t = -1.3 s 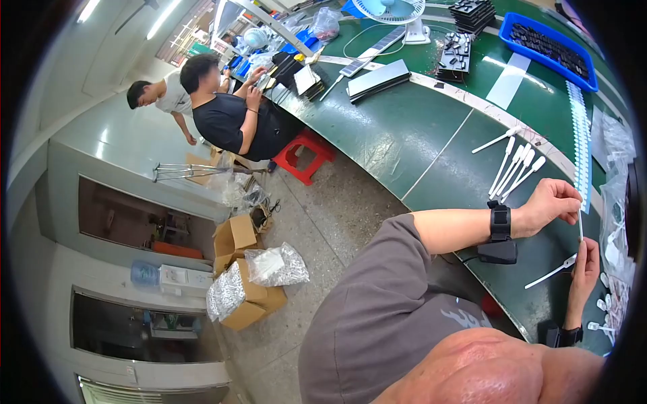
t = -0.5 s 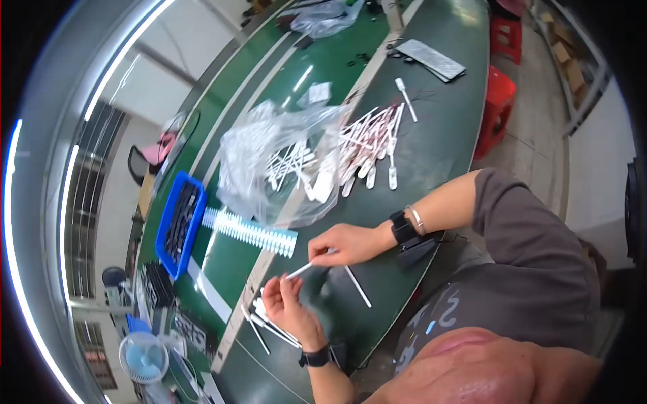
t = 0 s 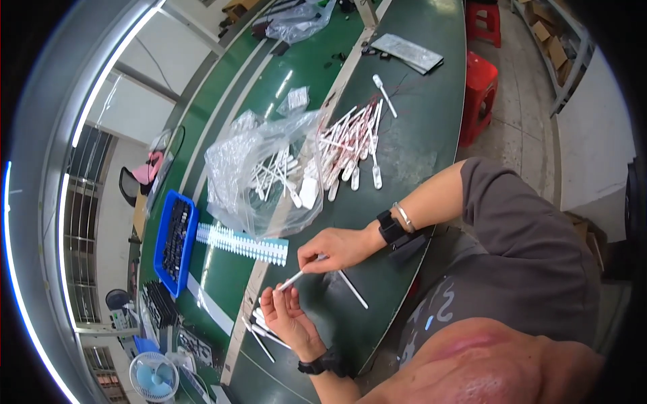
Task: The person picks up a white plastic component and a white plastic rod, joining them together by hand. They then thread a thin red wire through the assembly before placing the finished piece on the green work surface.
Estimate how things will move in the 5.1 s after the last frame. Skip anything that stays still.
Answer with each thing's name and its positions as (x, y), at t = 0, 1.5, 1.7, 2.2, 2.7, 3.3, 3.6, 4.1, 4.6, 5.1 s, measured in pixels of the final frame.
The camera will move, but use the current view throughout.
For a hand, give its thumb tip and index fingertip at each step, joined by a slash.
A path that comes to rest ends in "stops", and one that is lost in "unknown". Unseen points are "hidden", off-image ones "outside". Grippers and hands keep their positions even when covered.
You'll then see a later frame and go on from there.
white plastic paddle-headed rod with red wire: (302, 273) (306, 264) (306, 264) (305, 267) (313, 266) (316, 260) (316, 259) (324, 272) (316, 272) (313, 254)
left hand: (276, 295)/(271, 290) (276, 285)/(276, 277) (275, 286)/(275, 274) (277, 285)/(276, 274) (279, 283)/(283, 276) (282, 278)/(285, 273) (281, 276)/(283, 271) (282, 280)/(289, 280) (274, 283)/(287, 270) (289, 273)/(296, 269)
right hand: (310, 272)/(310, 268) (312, 261)/(309, 260) (311, 262)/(310, 264) (307, 260)/(315, 268) (312, 258)/(326, 268) (322, 247)/(334, 252) (320, 248)/(334, 251) (312, 269)/(330, 281) (310, 269)/(330, 275) (324, 238)/(331, 246)

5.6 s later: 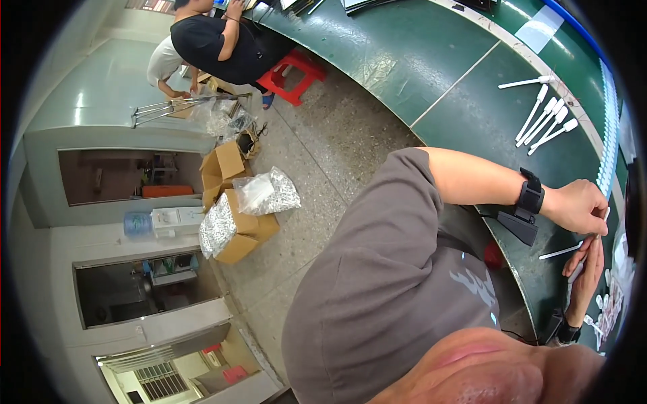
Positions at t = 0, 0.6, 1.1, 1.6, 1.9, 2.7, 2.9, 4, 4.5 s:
white plastic paddle-headed rod with red wire: (592, 245) (591, 260) (582, 200) (584, 191) (583, 188) (570, 217) (573, 222) (582, 241) (587, 232)
left hand: (599, 235)/(593, 229) (601, 240)/(593, 232) (587, 170)/(578, 175) (579, 159)/(570, 166) (577, 158)/(568, 163) (578, 189)/(559, 190) (581, 199)/(560, 196) (597, 198)/(578, 189) (601, 186)/(580, 179)
right hand: (596, 242)/(584, 244) (595, 245)/(583, 249) (586, 215)/(568, 218) (595, 228)/(579, 226) (594, 220)/(578, 223) (580, 231)/(562, 243) (581, 231)/(563, 243) (591, 234)/(568, 238) (591, 236)/(573, 259)

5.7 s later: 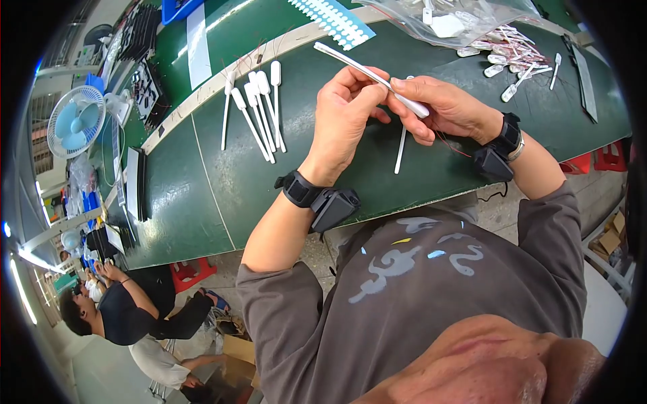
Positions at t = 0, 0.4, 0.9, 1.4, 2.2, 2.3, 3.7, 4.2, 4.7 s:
left hand: (382, 85)/(385, 74) (384, 83)/(389, 73) (383, 82)/(389, 72) (382, 82)/(389, 74) (384, 82)/(391, 73) (384, 82)/(391, 73) (380, 80)/(374, 61) (379, 78)/(371, 58) (381, 78)/(374, 67)
right hand: (396, 81)/(405, 115) (400, 76)/(410, 113) (400, 71)/(411, 110) (399, 71)/(410, 109) (399, 72)/(412, 110) (399, 73)/(412, 111) (401, 78)/(413, 111) (396, 85)/(407, 104) (396, 89)/(401, 98)

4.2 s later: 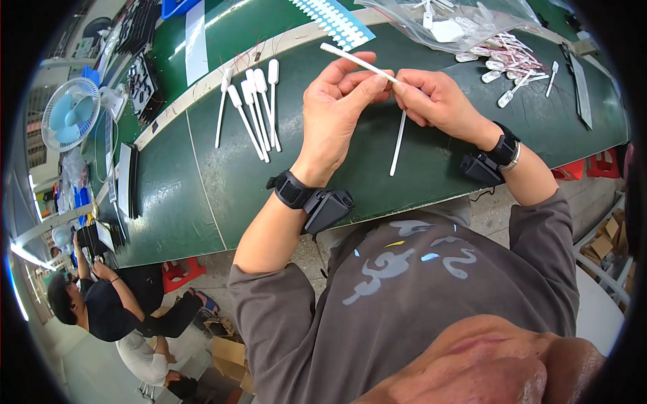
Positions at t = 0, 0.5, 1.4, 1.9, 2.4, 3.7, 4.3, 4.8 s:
white plastic paddle-headed rod with red wire: (380, 73) (376, 75) (386, 97) (395, 70) (395, 75) (399, 69) (412, 78) (417, 79)
left hand: (378, 79)/(371, 60) (380, 79)/(374, 68) (382, 80)/(385, 85) (385, 85)/(386, 85) (386, 92)/(386, 94) (389, 94)/(385, 87) stops
right hand: (394, 87)/(405, 107) (395, 91)/(399, 101) (393, 97)/(377, 102) (401, 76)/(381, 75) (398, 83)/(382, 81) (404, 74)/(391, 67) (404, 92)/(396, 78) (404, 94)/(398, 80)

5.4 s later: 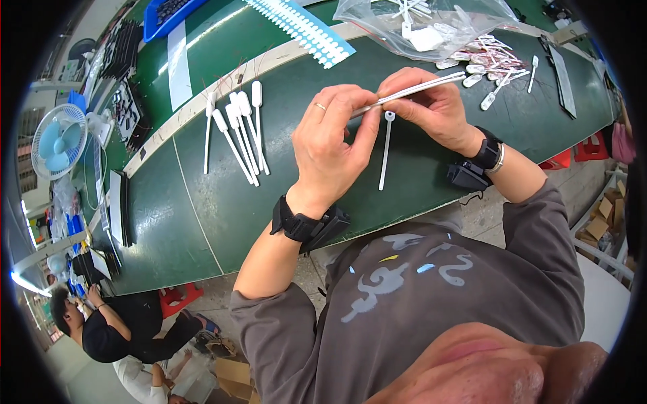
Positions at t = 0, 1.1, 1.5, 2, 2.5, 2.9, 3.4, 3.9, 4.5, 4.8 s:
white plastic paddle-headed rod with red wire: (402, 94) (370, 99) (389, 95) (384, 92) (386, 65) (398, 67) (400, 68) (410, 75) (390, 86) (395, 84)
left hand: (371, 110)/(368, 105) (379, 117)/(384, 124) (381, 118)/(381, 123) (377, 116)/(377, 123) (374, 90)/(369, 89) (376, 95)/(371, 90) (374, 95)/(366, 92) (386, 102)/(375, 96) (362, 107)/(357, 93) (361, 107)/(359, 95)
right hand: (389, 108)/(380, 91) (382, 98)/(371, 98) (392, 88)/(384, 89) (384, 87)/(379, 89) (396, 61)/(384, 57) (395, 70)/(384, 69) (395, 70)/(385, 71) (404, 78)/(394, 78) (386, 95)/(378, 85) (381, 98)/(374, 90)

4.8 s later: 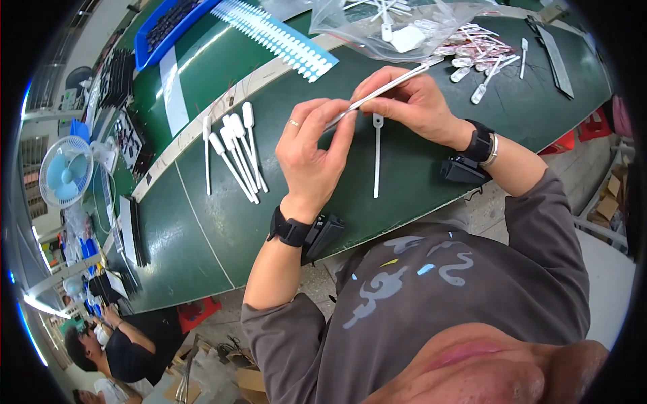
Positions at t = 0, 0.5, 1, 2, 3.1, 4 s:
white plastic paddle-headed rod with red wire: (381, 91) (343, 106) (351, 101) (379, 90) (359, 122) (360, 119)
left hand: (349, 118)/(345, 106) (327, 122)/(326, 116) (331, 120)/(327, 120) (319, 97)/(315, 82) (315, 100)/(316, 87) (313, 97)/(316, 85)
right hand: (368, 107)/(361, 99) (347, 119)/(344, 114) (347, 118)/(345, 114) (378, 80)/(374, 95) (361, 126)/(367, 137) (360, 124)/(361, 128)

